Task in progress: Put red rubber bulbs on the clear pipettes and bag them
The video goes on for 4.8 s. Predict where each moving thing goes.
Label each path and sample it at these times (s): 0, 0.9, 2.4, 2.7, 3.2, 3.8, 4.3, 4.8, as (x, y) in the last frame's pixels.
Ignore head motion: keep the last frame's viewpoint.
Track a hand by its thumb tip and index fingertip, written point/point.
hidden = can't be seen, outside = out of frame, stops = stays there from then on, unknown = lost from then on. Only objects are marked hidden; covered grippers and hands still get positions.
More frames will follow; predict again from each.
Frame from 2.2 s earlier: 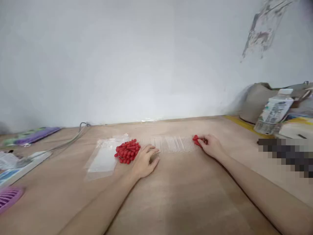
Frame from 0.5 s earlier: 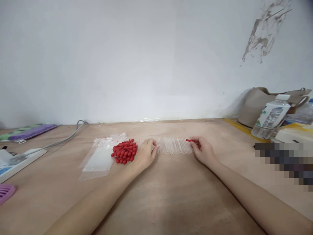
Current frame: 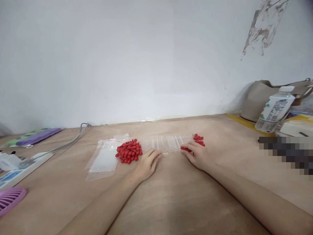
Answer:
red rubber bulb: (185, 149) (175, 156) (176, 158) (175, 159) (176, 155) (179, 158) (178, 155) (177, 155)
clear pipette: (162, 154) (164, 156) (165, 158) (165, 159) (166, 156) stops
right hand: (184, 150)/(181, 147) (172, 160)/(172, 159) (175, 159)/(171, 160) (174, 161)/(171, 161) (175, 156)/(172, 157) (175, 159)/(173, 160) (174, 157)/(172, 157) (175, 154)/(173, 159)

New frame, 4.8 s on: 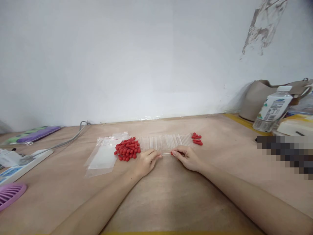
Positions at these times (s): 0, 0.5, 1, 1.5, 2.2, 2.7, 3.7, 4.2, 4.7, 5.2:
red rubber bulb: (175, 153) (176, 153) (176, 153) (176, 156) (174, 157) (173, 153) (188, 132) stops
clear pipette: (164, 154) (164, 155) (164, 154) (164, 157) (163, 158) (162, 155) (191, 141) stops
left hand: (160, 156)/(162, 154) (160, 156)/(162, 154) (160, 156)/(162, 154) (161, 158)/(163, 156) (163, 159)/(164, 159) (162, 157)/(163, 154) (161, 159)/(164, 153) (161, 158)/(163, 154) (160, 158)/(163, 155) (159, 154)/(156, 157)
right hand: (173, 152)/(171, 157) (172, 155)/(170, 155) (173, 156)/(171, 154) (173, 158)/(170, 158) (172, 159)/(169, 160) (173, 156)/(171, 154) (188, 132)/(190, 130) (195, 134)/(197, 135) (194, 134)/(198, 136) (200, 129)/(203, 129)

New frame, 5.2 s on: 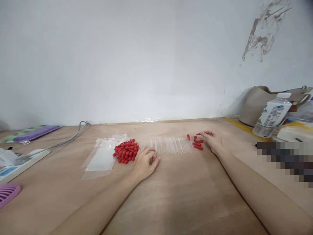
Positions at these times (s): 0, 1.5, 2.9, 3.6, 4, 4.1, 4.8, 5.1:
red rubber bulb: (200, 134) (177, 150) (173, 159) stops
clear pipette: hidden (157, 150) (164, 158) stops
left hand: (158, 157)/(156, 160) (153, 153)/(156, 151) (154, 161)/(166, 158) (158, 159)/(163, 156) stops
right hand: (200, 132)/(203, 132) (176, 151)/(175, 153) (172, 161)/(169, 162) (175, 157)/(172, 158) (173, 160)/(172, 161) (173, 160)/(172, 161) (171, 159)/(170, 160) (173, 159)/(168, 159)

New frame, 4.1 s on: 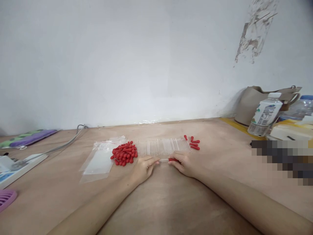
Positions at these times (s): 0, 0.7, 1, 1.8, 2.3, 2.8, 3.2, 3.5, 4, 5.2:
red rubber bulb: (173, 160) (175, 159) (173, 159) (172, 160) (174, 146) (188, 132) (188, 138) stops
clear pipette: (162, 161) (162, 160) (161, 159) (160, 161) (165, 155) (190, 143) (190, 146) stops
red rubber bulb: (196, 142) (196, 142) (196, 142) (196, 142) (196, 142) (197, 142) (198, 142) (198, 142) (198, 134) (177, 157)
left hand: (157, 162)/(162, 160) (158, 162)/(162, 160) (158, 162)/(162, 159) (157, 162)/(161, 159) (161, 163)/(163, 154) (160, 161)/(163, 156) (160, 161)/(162, 157) (160, 161)/(161, 159) (154, 159)/(153, 161) (151, 146)/(150, 149)
right hand: (170, 161)/(169, 162) (169, 160)/(168, 162) (170, 160)/(166, 161) (170, 163)/(167, 162) (172, 147)/(170, 140) (187, 133)/(188, 134) (188, 133)/(191, 132) (195, 140)/(198, 141) (197, 136)/(200, 137) (177, 158)/(175, 159)

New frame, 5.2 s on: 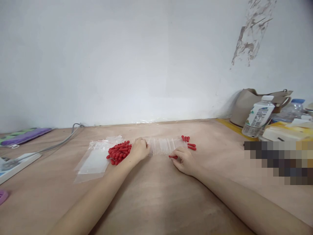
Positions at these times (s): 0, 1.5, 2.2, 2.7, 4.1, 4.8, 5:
red rubber bulb: (173, 157) (170, 162) (170, 165) (173, 160) (183, 129) (183, 135) (183, 137)
clear pipette: (149, 148) (160, 162) (160, 165) (161, 161) (171, 139) (183, 145) (183, 146)
left hand: (147, 146)/(146, 149) (154, 165)/(162, 162) (155, 166)/(163, 165) (156, 163)/(161, 160) (158, 163)/(159, 152) (157, 164)/(159, 156) (157, 163)/(159, 157)
right hand: (173, 158)/(171, 159) (170, 162)/(165, 163) (169, 167)/(168, 168) (172, 161)/(169, 161) (180, 133)/(180, 126) (182, 138)/(180, 132) (185, 135)/(186, 131)

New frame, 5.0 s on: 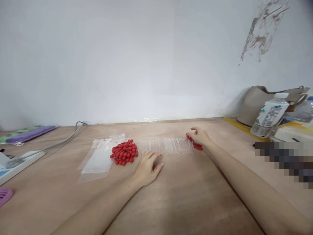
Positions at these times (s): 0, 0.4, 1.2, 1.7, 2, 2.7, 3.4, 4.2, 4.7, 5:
red rubber bulb: (194, 139) (194, 139) (198, 128) (193, 135) (174, 155) (174, 158) (173, 161) stops
clear pipette: hidden hidden hidden (156, 143) (161, 155) (163, 159) stops
left hand: (162, 163)/(163, 156) (160, 161)/(160, 159) (151, 143)/(145, 143) (154, 142)/(152, 144) (157, 158)/(158, 159) (158, 163)/(164, 161) (157, 164)/(164, 162) (159, 163)/(164, 160) (160, 163)/(163, 164) (159, 163)/(163, 163)
right hand: (189, 134)/(191, 131) (192, 137)/(196, 141) (197, 128)/(199, 123) (189, 136)/(191, 135) (171, 157)/(170, 152) (172, 161)/(170, 161) (172, 163)/(169, 164) (172, 163)/(170, 161) (171, 163)/(169, 163) (170, 164)/(169, 163)

